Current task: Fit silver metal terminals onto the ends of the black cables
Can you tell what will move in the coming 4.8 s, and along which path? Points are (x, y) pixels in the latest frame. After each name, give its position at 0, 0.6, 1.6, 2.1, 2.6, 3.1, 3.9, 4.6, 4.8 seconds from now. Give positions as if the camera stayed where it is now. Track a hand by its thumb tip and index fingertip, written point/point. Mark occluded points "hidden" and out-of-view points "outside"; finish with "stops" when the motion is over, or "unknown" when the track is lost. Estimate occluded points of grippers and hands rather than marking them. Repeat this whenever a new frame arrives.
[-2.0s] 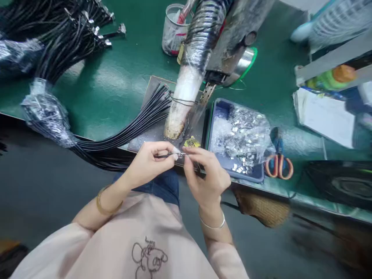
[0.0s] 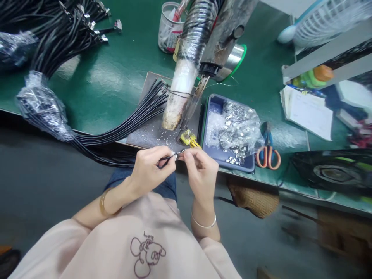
black cable: (166, 160) (160, 162) (160, 145) (161, 147) (160, 178) hidden hidden hidden hidden
black cable: hidden hidden hidden hidden hidden (147, 112) (158, 171) (159, 151) (158, 154)
thin solder wire: (188, 136) (190, 143) hidden hidden (234, 151) (217, 109) (203, 122) hidden hidden
left hand: (171, 155)/(170, 165) (174, 157)/(173, 167) (173, 144)/(175, 147) (173, 146)/(175, 150) (165, 177)/(164, 184) (147, 119)/(152, 121) (168, 171)/(171, 177) (175, 153)/(172, 153) (177, 153)/(173, 154)
right hand: (184, 151)/(180, 160) (180, 155)/(178, 163) (180, 148)/(178, 151) (180, 151)/(180, 156) (248, 165)/(255, 161) (225, 150)/(227, 156) (221, 158)/(227, 165) (183, 158)/(182, 159) (188, 153)/(185, 154)

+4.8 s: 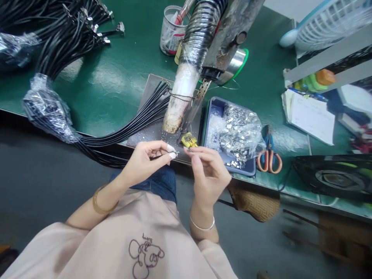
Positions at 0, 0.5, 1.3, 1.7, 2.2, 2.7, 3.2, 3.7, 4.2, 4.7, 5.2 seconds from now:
black cable: (158, 157) (163, 159) (158, 157) (159, 151) (161, 147) stops
left hand: (177, 156)/(174, 157) (175, 157)/(177, 163) (175, 156)/(173, 161) (175, 151)/(174, 156) (175, 148)/(175, 152) stops
right hand: (189, 157)/(185, 158) (181, 158)/(175, 159) (188, 158)/(185, 156) (180, 155)/(180, 157) (181, 151)/(180, 156) (181, 149)/(179, 154) (181, 151)/(180, 158) (181, 149)/(178, 155) stops

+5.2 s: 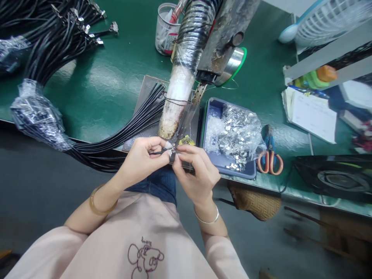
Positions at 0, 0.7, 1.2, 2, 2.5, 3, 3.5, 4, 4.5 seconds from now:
black cable: (157, 153) (159, 154) (158, 153) (160, 163) (152, 187) (156, 164) (160, 164) (159, 165) (154, 165)
thin solder wire: hidden hidden hidden hidden (214, 108) (201, 125) (187, 141) (187, 144) (188, 152)
left hand: (172, 153)/(171, 155) (172, 153)/(172, 158) (171, 154)/(172, 157) (167, 160)/(171, 166) (168, 200)/(170, 201) (170, 169)/(170, 167) (167, 162)/(164, 172) (166, 162)/(165, 172) (168, 161)/(173, 160)
right hand: (177, 155)/(175, 161) (178, 155)/(176, 161) (178, 153)/(175, 159) (178, 161)/(176, 164) (216, 152)/(216, 157) (214, 158)/(215, 162) (179, 158)/(174, 166) (179, 159)/(175, 167) (196, 164)/(194, 161)

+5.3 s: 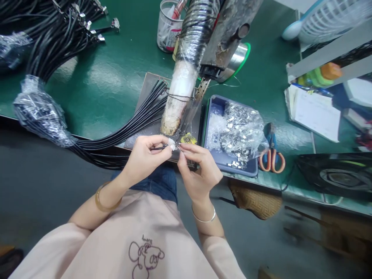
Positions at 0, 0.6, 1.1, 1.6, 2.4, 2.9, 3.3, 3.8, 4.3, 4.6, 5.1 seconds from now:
black cable: (159, 148) (159, 152) (142, 163) hidden hidden hidden hidden hidden hidden hidden hidden
black cable: hidden hidden hidden (147, 115) (153, 156) (158, 159) (160, 161) (159, 166) (156, 158) (157, 155) (157, 151)
thin solder wire: (190, 141) (190, 136) (219, 110) hidden hidden hidden hidden hidden hidden hidden hidden
left hand: (173, 148)/(174, 150) (172, 154)/(173, 159) (160, 163)/(159, 161) (146, 126)/(153, 127) (172, 161)/(173, 162) (174, 158)/(174, 162) (173, 158)/(173, 164) (172, 164)/(177, 168) (172, 157)/(171, 160) (172, 154)/(174, 158) (173, 151)/(177, 153)
right hand: (181, 152)/(180, 157) (181, 157)/(181, 162) (244, 163)/(244, 169) (225, 155)/(236, 165) (211, 161)/(216, 168) (177, 157)/(175, 158) (179, 158)/(176, 160) (177, 161)/(177, 166) (181, 161)/(181, 163) (183, 158)/(182, 160) (180, 153)/(177, 159)

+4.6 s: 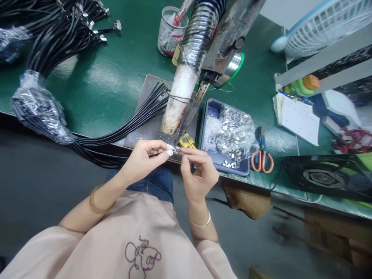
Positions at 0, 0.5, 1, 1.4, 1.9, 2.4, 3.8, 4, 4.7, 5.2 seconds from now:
black cable: (157, 153) (157, 149) (158, 147) (158, 149) (159, 147) (159, 148) (158, 149) (159, 151) (158, 162) (173, 177)
left hand: (172, 153)/(173, 157) (173, 150)/(176, 152) (172, 146)/(175, 150) (172, 148)/(173, 151) (172, 148)/(173, 151) (171, 148)/(172, 151) (171, 148)/(172, 153) (171, 151)/(173, 155) (168, 159)/(171, 164) (174, 172)/(175, 181)
right hand: (182, 156)/(182, 159) (179, 152)/(177, 158) (178, 150)/(175, 156) (176, 152)/(173, 158) (178, 151)/(174, 153) (179, 150)/(177, 156) (177, 152)/(175, 157) (180, 151)/(178, 154) (183, 158)/(181, 161) (215, 150)/(213, 157)

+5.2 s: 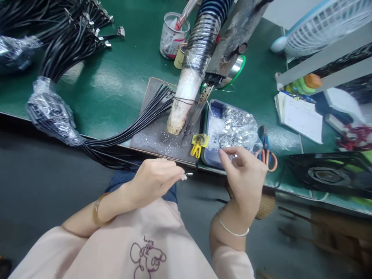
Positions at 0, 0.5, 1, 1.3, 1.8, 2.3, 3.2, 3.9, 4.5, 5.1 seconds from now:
black cable: (179, 176) (165, 161) (168, 159) (169, 161) (168, 161) (164, 152) (174, 171) (167, 159) (175, 167) (164, 157)
thin solder wire: hidden hidden (194, 137) (191, 142) (197, 146) (206, 145) (223, 143) (206, 124) (215, 110) (207, 112)
left hand: (181, 171)/(181, 180) (179, 168)/(173, 172) (175, 158)/(172, 165) (175, 159)/(173, 168) (177, 157)/(182, 157) (175, 151)/(181, 155) (181, 169)/(190, 177) (176, 158)/(175, 161) (181, 165)/(183, 171) (179, 161)/(176, 163)
right hand: (219, 150)/(218, 156) (211, 151)/(214, 155) (191, 158)/(189, 157) (186, 157)/(186, 157) (211, 162)/(210, 155) (184, 154)/(184, 158) (245, 174)/(231, 171) (213, 158)/(213, 161) (228, 152)/(225, 154) (217, 150)/(219, 156)

